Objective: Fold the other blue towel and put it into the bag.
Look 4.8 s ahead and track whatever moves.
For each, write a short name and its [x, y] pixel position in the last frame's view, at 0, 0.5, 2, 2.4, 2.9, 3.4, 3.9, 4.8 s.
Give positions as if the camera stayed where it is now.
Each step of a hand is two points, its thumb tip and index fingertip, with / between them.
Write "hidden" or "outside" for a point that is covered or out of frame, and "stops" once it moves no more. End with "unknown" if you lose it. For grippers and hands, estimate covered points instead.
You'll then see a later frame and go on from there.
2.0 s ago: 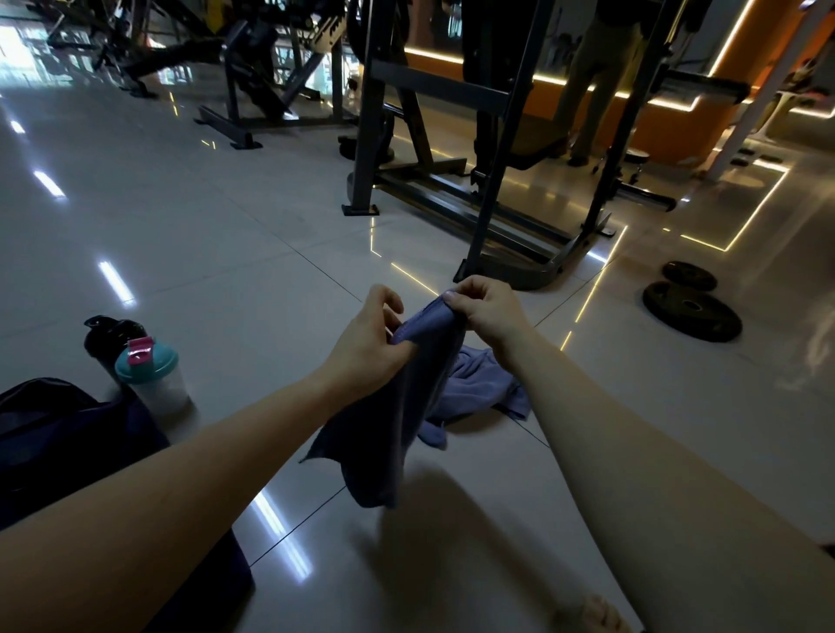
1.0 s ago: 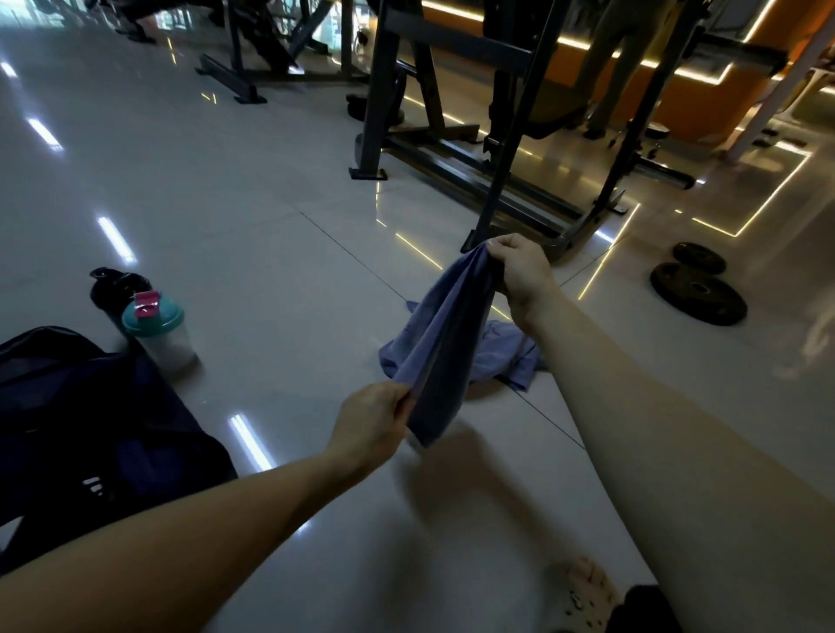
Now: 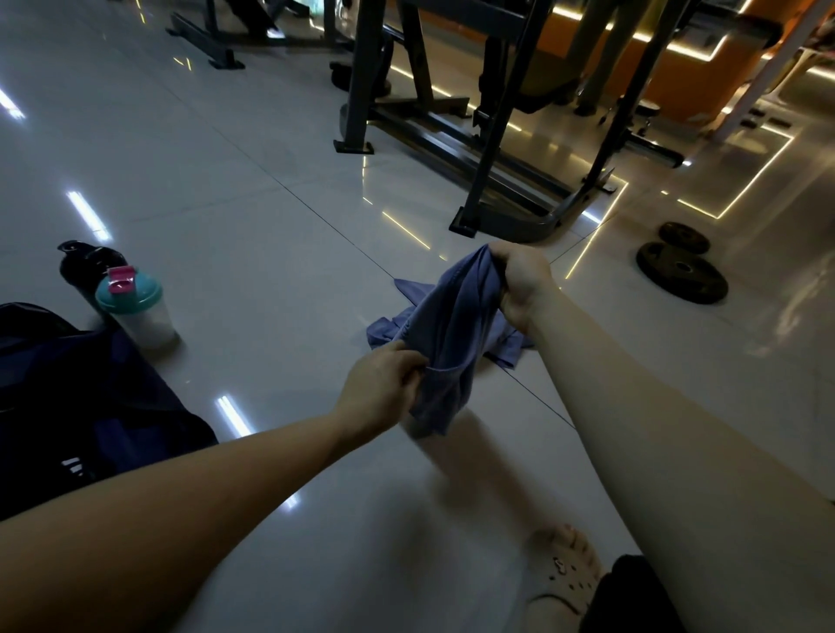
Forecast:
blue towel with printed logo: [450, 333] [432, 359] [381, 356] [364, 344] [343, 374] [363, 374] [363, 377] [385, 362]
left hand: [419, 366]/[428, 368] [383, 343]/[392, 340] [316, 353]/[292, 353] [304, 315]/[294, 295] [328, 319]/[318, 300] [313, 312]/[318, 318] [320, 303]/[319, 298] [357, 294]/[357, 295]
right hand: [482, 256]/[476, 263] [469, 256]/[465, 265] [466, 281]/[461, 283] [462, 253]/[450, 252] [352, 303]/[347, 312] [362, 326]/[370, 329] [380, 315]/[395, 327] [362, 287]/[399, 318]

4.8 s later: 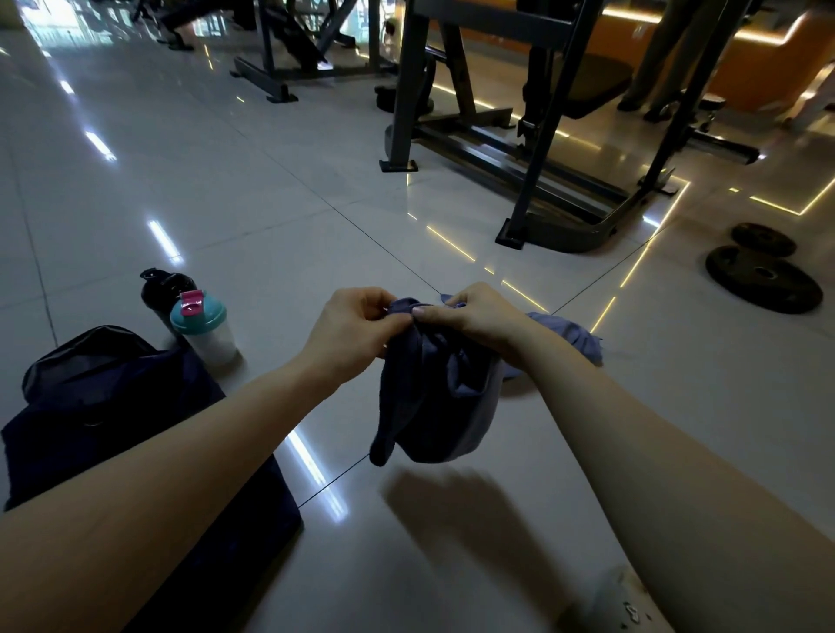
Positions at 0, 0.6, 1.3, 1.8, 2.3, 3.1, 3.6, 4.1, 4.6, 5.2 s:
blue towel with printed logo: [436, 385] [409, 368] [401, 371] [389, 383] [385, 457] [399, 514] [407, 452] [405, 450] [407, 468] [396, 471]
left hand: [407, 315]/[407, 317] [302, 299]/[312, 304] [279, 270]/[295, 280] [264, 278]/[273, 290] [250, 308]/[258, 320] [304, 367]/[301, 375] [330, 376]/[331, 376] [334, 394]/[329, 395] [326, 508]/[321, 504] [338, 495]/[327, 505]
right hand: [412, 308]/[449, 338] [516, 310]/[508, 304] [545, 282]/[544, 290] [521, 330]/[511, 335] [556, 346]/[547, 346] [526, 366]/[543, 368] [480, 374]/[484, 370] [486, 388]/[485, 388] [490, 492]/[490, 496] [429, 427]/[425, 424]

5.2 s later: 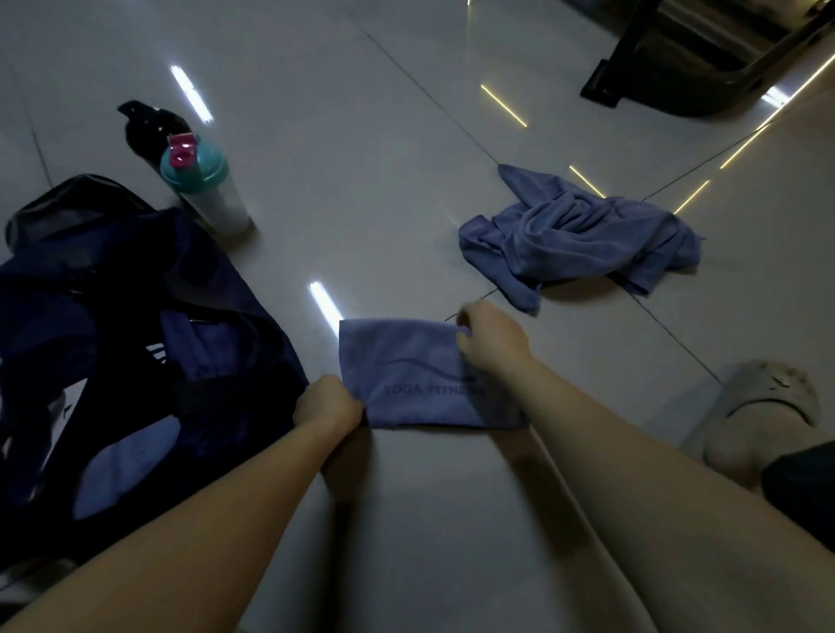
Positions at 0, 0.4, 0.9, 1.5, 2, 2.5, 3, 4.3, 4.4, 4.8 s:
blue towel with printed logo: [424, 375] [403, 399] [397, 250] [405, 395] [430, 434] [442, 442] [464, 451] [476, 441] [476, 438] [476, 434]
left hand: [359, 392]/[346, 401] [362, 407]/[351, 400] [363, 211]/[342, 206] [413, 485]/[398, 470] [363, 369]/[358, 359] [347, 421]/[334, 406] [434, 366]/[413, 357] [413, 398]/[391, 387] [398, 425]/[378, 416] [399, 454]/[363, 435]
right hand: [468, 331]/[464, 326] [372, 356]/[357, 340] [455, 199]/[449, 179] [487, 448]/[481, 433] [498, 457]/[513, 448] [537, 473]/[544, 461] [543, 431]/[546, 433] [564, 436]/[562, 419] [578, 432]/[573, 415] [500, 519]/[497, 505]

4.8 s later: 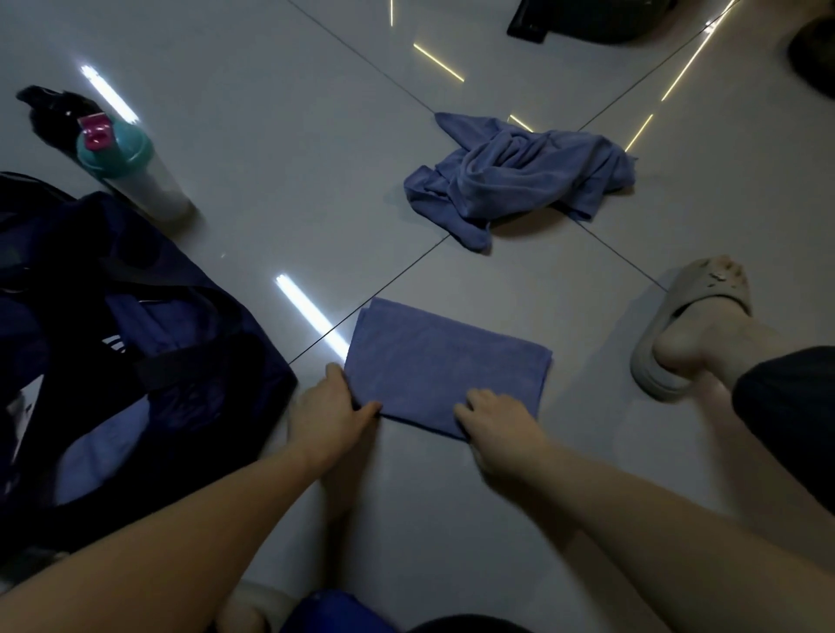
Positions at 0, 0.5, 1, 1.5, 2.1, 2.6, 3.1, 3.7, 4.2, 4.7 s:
blue towel with printed logo: [446, 369] [446, 367] [437, 362] [407, 346] [381, 297] [390, 323] [397, 335] [400, 332] [402, 337] [385, 264]
left hand: [377, 401]/[340, 389] [375, 388]/[359, 387] [344, 333]/[359, 323] [322, 302]/[327, 293] [310, 250]/[319, 244] [335, 344]/[344, 337] [352, 394]/[357, 380] [396, 332]/[368, 288] [374, 328]/[363, 289] [341, 269]/[339, 260]
right hand: [479, 441]/[475, 429] [449, 439]/[442, 388] [430, 294]/[427, 278] [394, 275]/[398, 264] [404, 210]/[396, 215] [450, 314]/[445, 314] [460, 364]/[456, 354] [411, 336]/[421, 290] [430, 314]/[411, 279] [435, 274]/[420, 251]

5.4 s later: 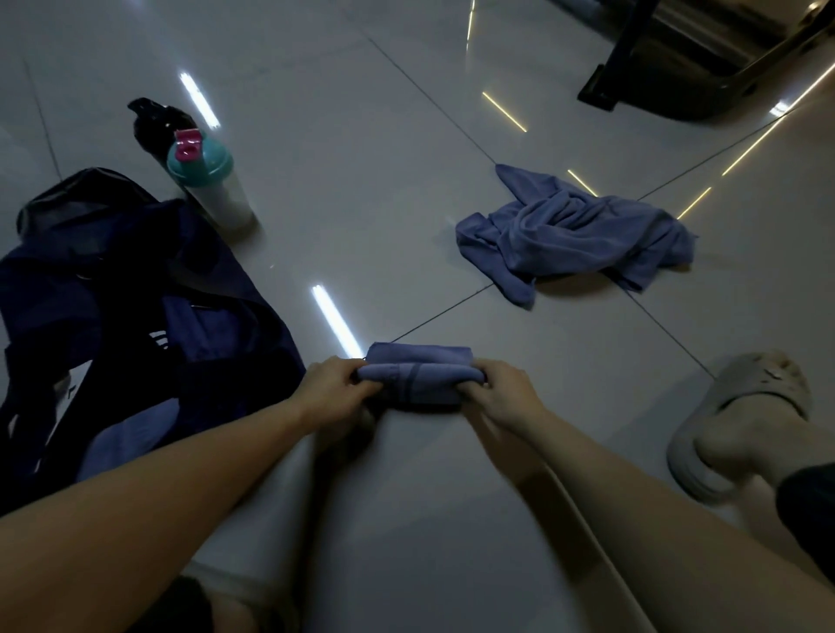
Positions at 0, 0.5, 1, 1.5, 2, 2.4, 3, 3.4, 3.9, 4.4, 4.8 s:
blue towel with printed logo: [419, 375] [420, 369] [431, 374] [435, 370] [416, 380] [415, 309] [310, 212] [131, 231] [139, 274] [58, 347] [34, 420]
navy duffel bag: [137, 339] [137, 339] [137, 339] [137, 339] [137, 339] [137, 339] [137, 339] [137, 339] [189, 395] [200, 391] [188, 379]
left hand: [376, 381]/[372, 384] [374, 347]/[361, 364] [431, 403]/[425, 348] [419, 374]/[417, 343] [409, 382]/[425, 373] [422, 328]/[419, 326] [376, 292]/[389, 268] [252, 316]/[267, 298] [84, 328]/[73, 344] outside outside
right hand: [463, 383]/[466, 386] [466, 358]/[476, 362] [459, 362]/[467, 354] [449, 353]/[461, 361] [439, 341]/[437, 330] [444, 217]/[448, 220] [311, 121]/[320, 136] [100, 169]/[137, 188] [147, 260]/[145, 254] [85, 342]/[92, 318] [74, 400]/[82, 389]

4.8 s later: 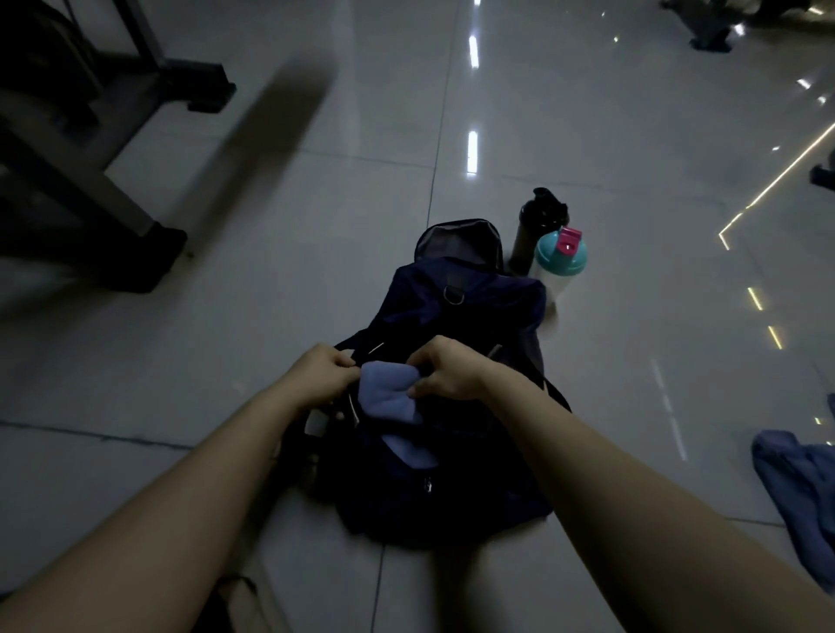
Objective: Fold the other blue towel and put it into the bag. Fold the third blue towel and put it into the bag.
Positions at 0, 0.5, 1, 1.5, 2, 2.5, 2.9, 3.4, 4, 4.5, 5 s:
blue towel with printed logo: [391, 392] [379, 390] [427, 395] [426, 396] [430, 399] [430, 398] [430, 398] [412, 411] hidden hidden hidden
crumpled blue towel: [801, 489] [801, 489] [801, 489] [801, 489] [801, 489] [801, 489] [801, 489] [801, 489] [801, 489] outside outside
navy duffel bag: [444, 405] [445, 400] [443, 393] [435, 395] [437, 394] [427, 385] [432, 383] [403, 305] stops
left hand: [357, 376]/[351, 395] [350, 369]/[341, 370] [388, 386]/[372, 385] [395, 383]/[375, 381] [445, 404]/[384, 360] [433, 405]/[385, 363] [434, 405]/[386, 364] [524, 376]/[481, 318] [832, 483]/[818, 442] [774, 484]/[771, 479] outside
right hand: [412, 391]/[416, 383] [408, 392]/[415, 390] [405, 414]/[391, 404] [461, 412]/[468, 404] [555, 424]/[557, 431] [484, 437]/[523, 417] [588, 464]/[580, 462] [636, 392]/[632, 418] outside outside outside

